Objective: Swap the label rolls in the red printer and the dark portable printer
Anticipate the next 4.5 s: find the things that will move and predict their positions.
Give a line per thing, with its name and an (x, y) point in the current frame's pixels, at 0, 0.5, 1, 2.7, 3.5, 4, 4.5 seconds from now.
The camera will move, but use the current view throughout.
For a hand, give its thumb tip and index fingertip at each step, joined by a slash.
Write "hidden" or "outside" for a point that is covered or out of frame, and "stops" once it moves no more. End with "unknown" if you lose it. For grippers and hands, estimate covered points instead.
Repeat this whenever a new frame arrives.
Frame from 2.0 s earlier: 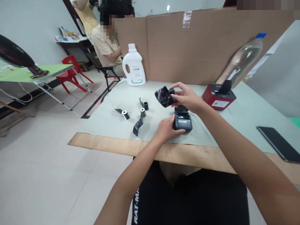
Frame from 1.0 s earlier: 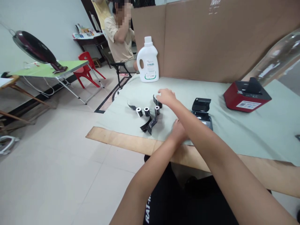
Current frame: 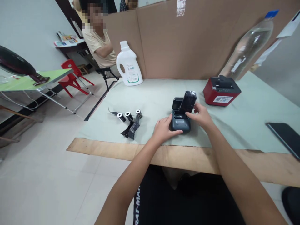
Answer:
dark portable printer: (180, 122) (179, 122) (181, 122) (180, 121) (241, 117) (247, 120) (252, 123)
black label roll: (189, 101) (180, 108) (182, 116) hidden hidden hidden hidden
left hand: (182, 131)/(173, 114) (181, 131)/(173, 114) (181, 128)/(173, 110) (170, 121)/(166, 109) (173, 130)/(172, 121) (174, 130)/(174, 120) (220, 83)/(214, 82)
right hand: (186, 112)/(187, 108) (182, 114)/(181, 111) (188, 112)/(184, 118) (183, 125)/(183, 118) (231, 125)/(247, 119) (242, 127)/(265, 120) unknown

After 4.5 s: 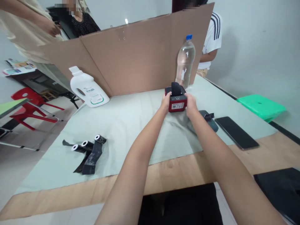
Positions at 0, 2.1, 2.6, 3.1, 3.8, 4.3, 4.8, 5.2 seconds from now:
red printer: (176, 100) (146, 133) stops
white label roll with dark strip: hidden hidden hidden (143, 132) (142, 133) (98, 126) (104, 134) (103, 135)
black label roll: (100, 139) (100, 139) (100, 139) (100, 139) (100, 139) (100, 139) (96, 140) (93, 140)
left hand: (171, 92)/(169, 91) (131, 136)/(134, 122) (132, 137)/(133, 123) (130, 135)/(132, 123) (147, 131)/(144, 131) (105, 125)/(105, 117) (110, 130)/(111, 127) (97, 139)/(101, 134)

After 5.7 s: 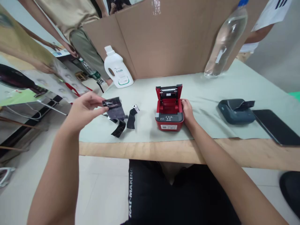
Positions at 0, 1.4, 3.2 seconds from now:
black label roll: (112, 104) (169, 111) hidden
left hand: (107, 107)/(102, 103) (164, 111)/(167, 109) unknown
right hand: (182, 99)/(179, 101) (181, 98)/(179, 94) (176, 117)/(175, 103)

